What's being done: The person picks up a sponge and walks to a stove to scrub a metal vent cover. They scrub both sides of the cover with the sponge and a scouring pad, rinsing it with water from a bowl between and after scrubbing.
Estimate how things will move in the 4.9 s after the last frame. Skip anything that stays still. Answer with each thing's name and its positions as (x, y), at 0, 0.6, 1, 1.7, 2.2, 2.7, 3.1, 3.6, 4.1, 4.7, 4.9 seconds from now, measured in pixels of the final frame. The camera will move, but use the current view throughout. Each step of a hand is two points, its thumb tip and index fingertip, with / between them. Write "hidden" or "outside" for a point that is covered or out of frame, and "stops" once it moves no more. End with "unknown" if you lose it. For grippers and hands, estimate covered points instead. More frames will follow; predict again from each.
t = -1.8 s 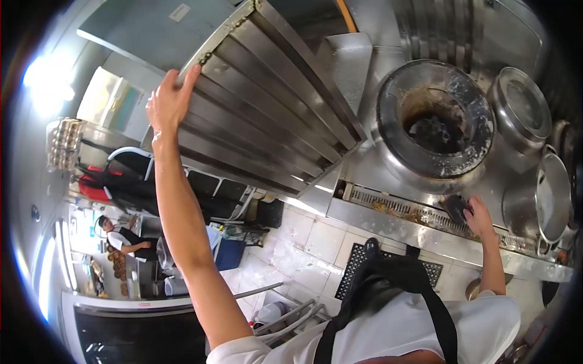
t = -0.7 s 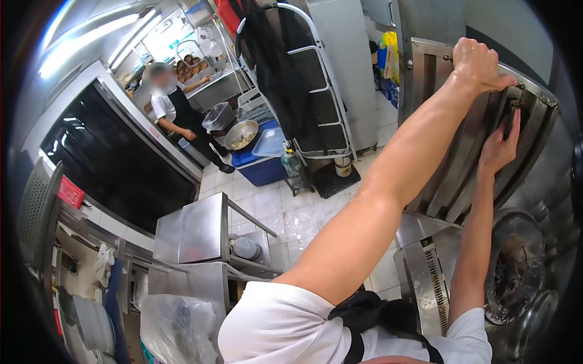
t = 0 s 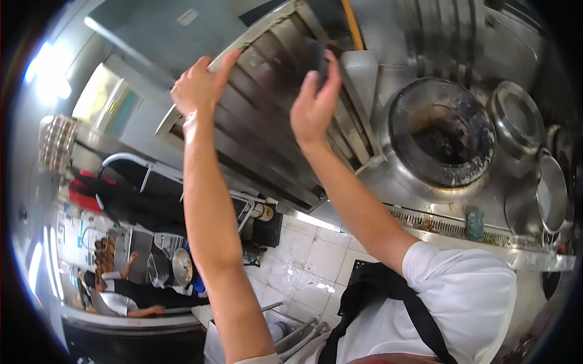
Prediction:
slatted metal vent cover: (273, 109) (257, 145) (257, 141) (256, 145) (274, 122) (286, 114) (293, 109) (283, 119) (289, 111) (283, 122) (269, 129)
black sponge: (317, 64) (257, 75) (260, 75) (269, 72) (275, 70) (306, 100) (289, 75) (277, 61) (304, 92) (370, 154) (340, 106)
left hand: (239, 54)/(210, 67) (219, 64)/(200, 79) (222, 61)/(202, 79) (217, 66)/(198, 80) (239, 58)/(207, 74) (240, 55)/(208, 67) (243, 53)/(209, 63) (239, 56)/(206, 70) (239, 55)/(205, 67) (230, 56)/(199, 67) (213, 60)/(206, 67)
right hand: (310, 73)/(329, 55) (249, 74)/(252, 56) (252, 81)/(252, 64) (289, 97)/(304, 91) (260, 88)/(257, 60) (299, 119)/(292, 94) (286, 98)/(277, 73) (273, 85)/(263, 55) (304, 113)/(293, 90) (363, 157)/(365, 146) (330, 114)/(343, 99)

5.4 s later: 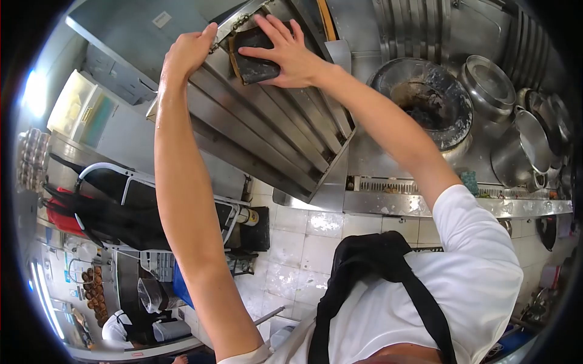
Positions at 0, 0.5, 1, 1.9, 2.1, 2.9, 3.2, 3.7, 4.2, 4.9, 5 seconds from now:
slatted metal vent cover: (260, 105) (261, 96) (265, 100) (251, 120) (256, 112) (270, 103) (263, 104) (267, 100) (270, 94) stops
black sponge: (254, 56) (289, 57) (285, 53) (221, 75) (217, 70) (247, 53) (243, 50) (274, 87) (242, 48) (245, 46) (278, 82)
left hand: (215, 28)/(207, 41) (218, 24)/(205, 39) (236, 30)/(220, 26) (240, 52)/(221, 46) (231, 45)/(215, 51) (234, 12)/(219, 33) (242, 18)/(217, 44) (235, 19)/(212, 43) (235, 16)/(212, 39) (239, 13)/(214, 43) (241, 15)/(214, 44)
right hand: (262, 78)/(242, 54) (274, 59)/(287, 36) (279, 46)/(297, 38) (242, 46)/(235, 41) (235, 44)/(260, 28) (259, 68)/(254, 49) (255, 62)/(246, 42) (277, 93)/(271, 75) (261, 67)/(248, 49) (257, 64)/(245, 41) (285, 96)/(276, 77)

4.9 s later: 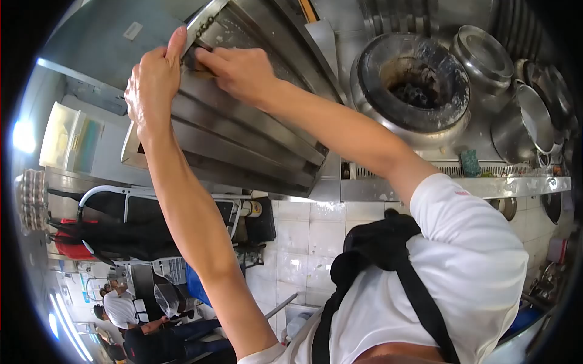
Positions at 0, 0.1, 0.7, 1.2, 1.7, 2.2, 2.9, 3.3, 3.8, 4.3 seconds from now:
slatted metal vent cover: (241, 102) (239, 105) (240, 107) (240, 105) (238, 104) (240, 106) (242, 100) (246, 102) (259, 99) (268, 78)
black sponge: (199, 62) (246, 90) (233, 86) (226, 84) (205, 66) (243, 85) (256, 97) (334, 144) (401, 165) (401, 165)
small metal bowl: (486, 52) (486, 52) (486, 52) (486, 52) (486, 52) (486, 52) (486, 52) (486, 52) (486, 52) (483, 64)
left hand: (184, 27)/(170, 63) (186, 29)/(170, 64) (181, 32)/(166, 59) (181, 32)/(166, 59) (181, 33)/(167, 59) (187, 31)/(170, 61) (186, 28)/(166, 55) (186, 27)/(162, 56) (174, 60)/(147, 64) (181, 65)/(179, 52)
right hand: (219, 75)/(199, 54) (257, 101)/(243, 83) (249, 96)/(236, 79) (240, 89)/(230, 78) (228, 87)/(212, 67) (253, 97)/(240, 84) (265, 105)/(260, 94) (337, 155)/(336, 147) (481, 102)/(480, 95) (493, 57)/(492, 55)

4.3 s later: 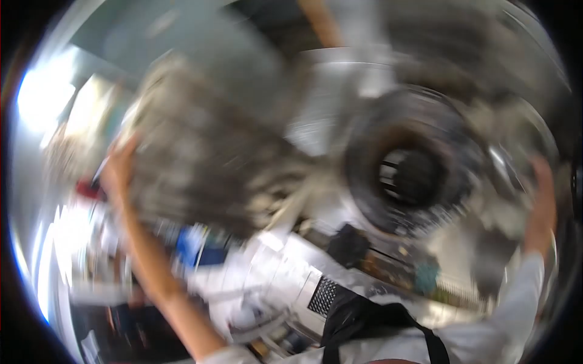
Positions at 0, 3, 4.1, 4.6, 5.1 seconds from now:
slatted metal vent cover: (210, 150) hidden (207, 160) (233, 183) (224, 156)

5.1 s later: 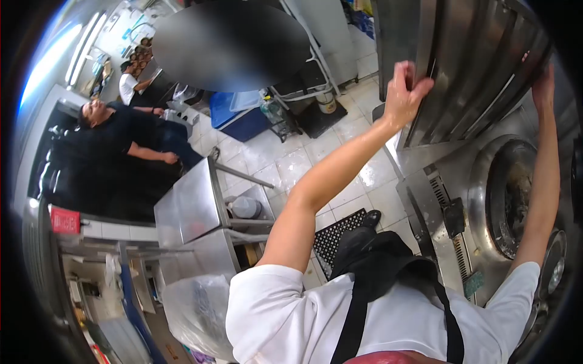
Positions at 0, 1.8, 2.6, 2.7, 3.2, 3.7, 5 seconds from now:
slatted metal vent cover: (474, 73) (566, 135) (565, 142) (568, 143) hidden hidden hidden
green scouring pad: (473, 283) (473, 283) (473, 283) (473, 283) (473, 283) (473, 283) (530, 312)

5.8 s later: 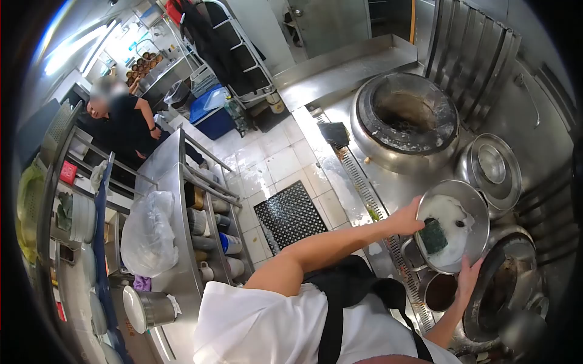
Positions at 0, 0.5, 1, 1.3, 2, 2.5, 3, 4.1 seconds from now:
large steel stockpot: (448, 229) (439, 230) (428, 223) (424, 210) (390, 178) (323, 123) (291, 94) (302, 73)
left hand: (429, 225)/(418, 202) (255, 217)/(253, 217) (216, 192)/(216, 193) (240, 159)/(239, 158) (349, 121)/(357, 125) (299, 99)/(313, 101) (261, 81)/(268, 76) (273, 85)/(271, 81)
right hand: (467, 257)/(479, 250) (434, 255)/(427, 259) (426, 231)/(422, 236) (418, 219)/(415, 213) (383, 192)/(380, 194) (298, 143)/(296, 147) (272, 104)/(273, 108) (327, 235)/(328, 235)

